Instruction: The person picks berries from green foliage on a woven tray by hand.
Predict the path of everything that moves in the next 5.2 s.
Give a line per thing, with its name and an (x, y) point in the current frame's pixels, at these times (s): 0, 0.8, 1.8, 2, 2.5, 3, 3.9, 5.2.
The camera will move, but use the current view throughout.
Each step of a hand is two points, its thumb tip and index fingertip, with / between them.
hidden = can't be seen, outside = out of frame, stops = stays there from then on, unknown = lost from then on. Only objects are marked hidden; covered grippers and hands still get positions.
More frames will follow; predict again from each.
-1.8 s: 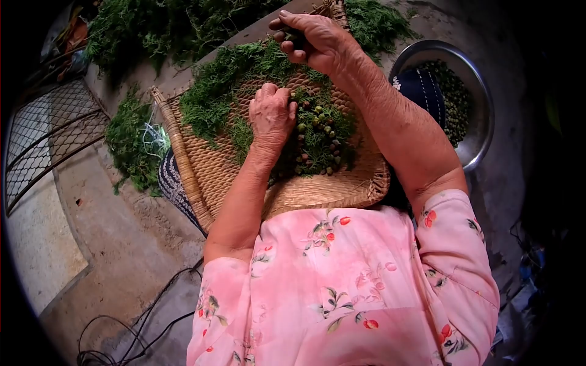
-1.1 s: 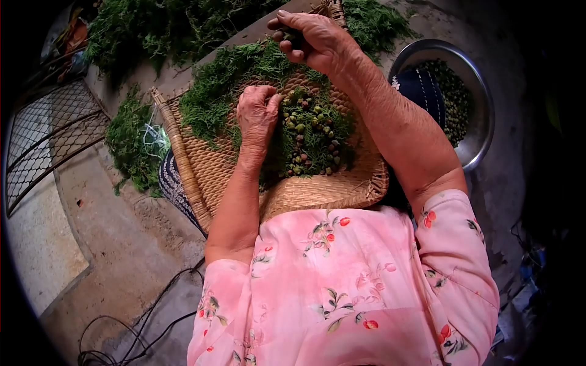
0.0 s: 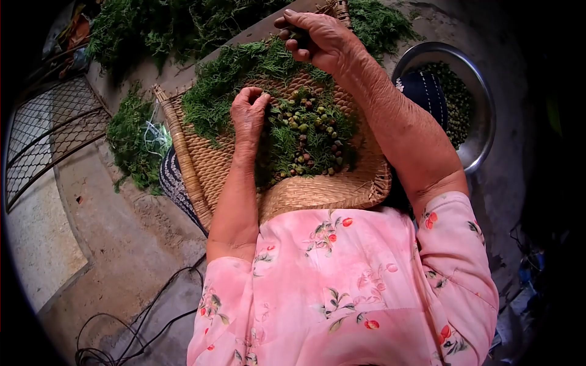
small handful of green berries: hidden hidden hidden hidden hidden (285, 106) hidden (262, 95)
left hand: (266, 94)/(259, 89) (293, 97)/(294, 87) (304, 93)/(305, 81) (307, 93)/(305, 83) (312, 91)/(306, 91) (298, 83)/(302, 84) (285, 100)/(284, 97) (256, 83)/(261, 76)

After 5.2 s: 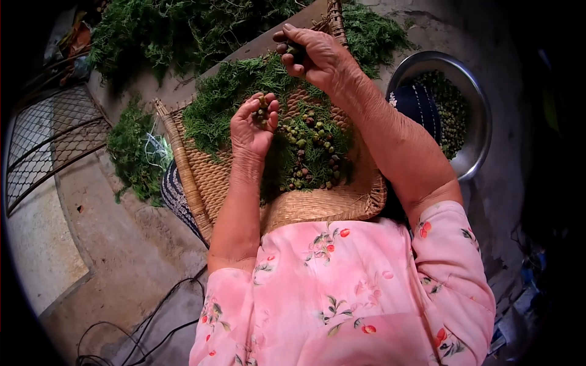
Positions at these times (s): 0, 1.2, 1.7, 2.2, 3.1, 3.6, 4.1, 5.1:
handful of green berries: (296, 51) (290, 82) (270, 101) (253, 119) hidden hidden hidden (409, 128)
left hand: (255, 100)/(260, 93) (274, 54)/(291, 47) (264, 63)/(282, 57) (233, 94)/(244, 99) (249, 158)/(242, 155) (262, 157)/(255, 147) (261, 171)/(254, 159) (291, 165)/(282, 143)
right hand: (287, 25)/(281, 39) (257, 44)/(261, 55) (244, 62)/(249, 61) (272, 67)/(277, 78) (247, 160)/(239, 147) (259, 160)/(253, 142) (261, 125)/(252, 139) (426, 104)/(416, 115)

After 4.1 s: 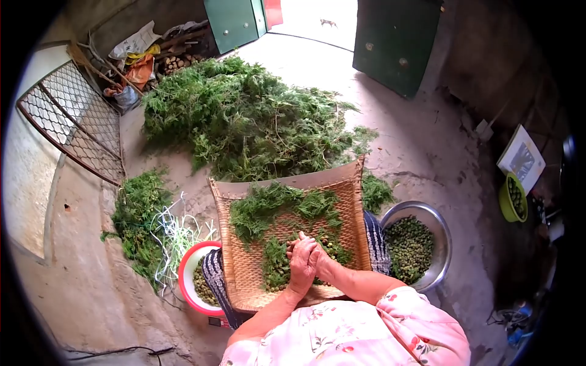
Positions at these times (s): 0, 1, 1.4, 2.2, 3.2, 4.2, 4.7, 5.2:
left hand: (319, 249)/(316, 242) (316, 264)/(314, 248) (318, 265)/(315, 249) (313, 263)/(313, 252) (318, 263)/(315, 250) (229, 253)/(229, 235) (234, 240)/(222, 226) (232, 240)/(221, 229)
right hand: (304, 234)/(296, 241) (402, 227)/(397, 233) (399, 238)/(392, 242) (431, 236)/(422, 236) (355, 236)/(357, 213) (359, 236)/(350, 221) (314, 260)/(307, 263) (273, 239)/(265, 237)

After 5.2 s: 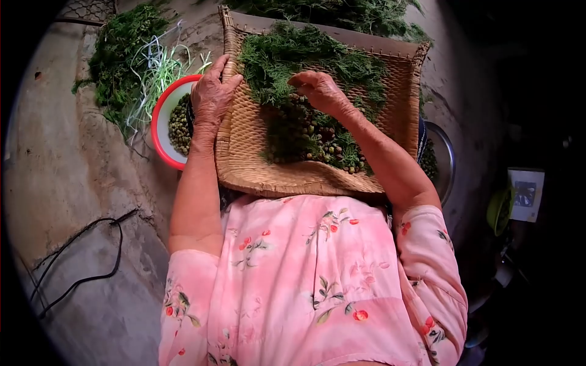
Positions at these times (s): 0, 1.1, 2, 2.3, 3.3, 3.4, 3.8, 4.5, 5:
handful of green and brown berries: hidden hidden hidden hidden hidden hidden (310, 75) (269, 92) (314, 87)
left hand: (239, 75)/(226, 57) (240, 74)/(227, 56) (240, 74)/(227, 57) (240, 74)/(227, 57) (240, 75)/(228, 57) (241, 75)/(228, 57) (240, 74)/(229, 57) (258, 88)/(266, 75) (255, 84)/(260, 70)
right hand: (298, 90)/(288, 83) (289, 87)/(289, 82) (272, 93)/(269, 87) (268, 108)/(265, 101) (294, 91)/(290, 86) (299, 80)/(295, 77) (313, 59)/(302, 60) (275, 87)/(265, 81) (304, 72)/(303, 75)

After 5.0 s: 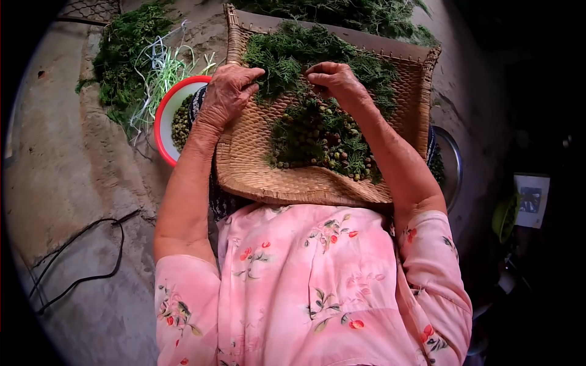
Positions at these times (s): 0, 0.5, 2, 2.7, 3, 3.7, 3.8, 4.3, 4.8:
handful of green and brown berries: (320, 89) hidden hidden (331, 75) (328, 76) (320, 80) (317, 96) (314, 89) (310, 82)
right hand: (309, 73)/(308, 76) (311, 84)/(307, 80) (314, 83)/(314, 81) (329, 57)/(323, 60) (305, 101)/(300, 96) (313, 64)/(309, 67) (298, 80)/(296, 81) (291, 119)/(285, 116) (311, 69)/(304, 66)

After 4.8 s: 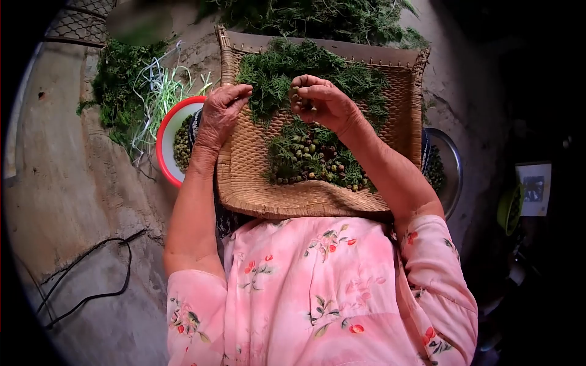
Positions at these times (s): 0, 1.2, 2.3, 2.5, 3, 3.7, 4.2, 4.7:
handful of green and brown berries: (301, 100) (438, 181) hidden hidden hidden hidden hidden hidden
left hand: (248, 97)/(251, 88) (240, 107)/(231, 78) (241, 103)/(232, 76) (242, 104)/(232, 77) (243, 99)/(235, 74) stops
right hand: (301, 87)/(294, 85) (453, 177)/(446, 176) (329, 144)/(322, 135) (308, 121)/(299, 103) (341, 80)/(338, 75) (353, 81)/(350, 78) (317, 75)/(310, 70) (332, 82)/(333, 76)

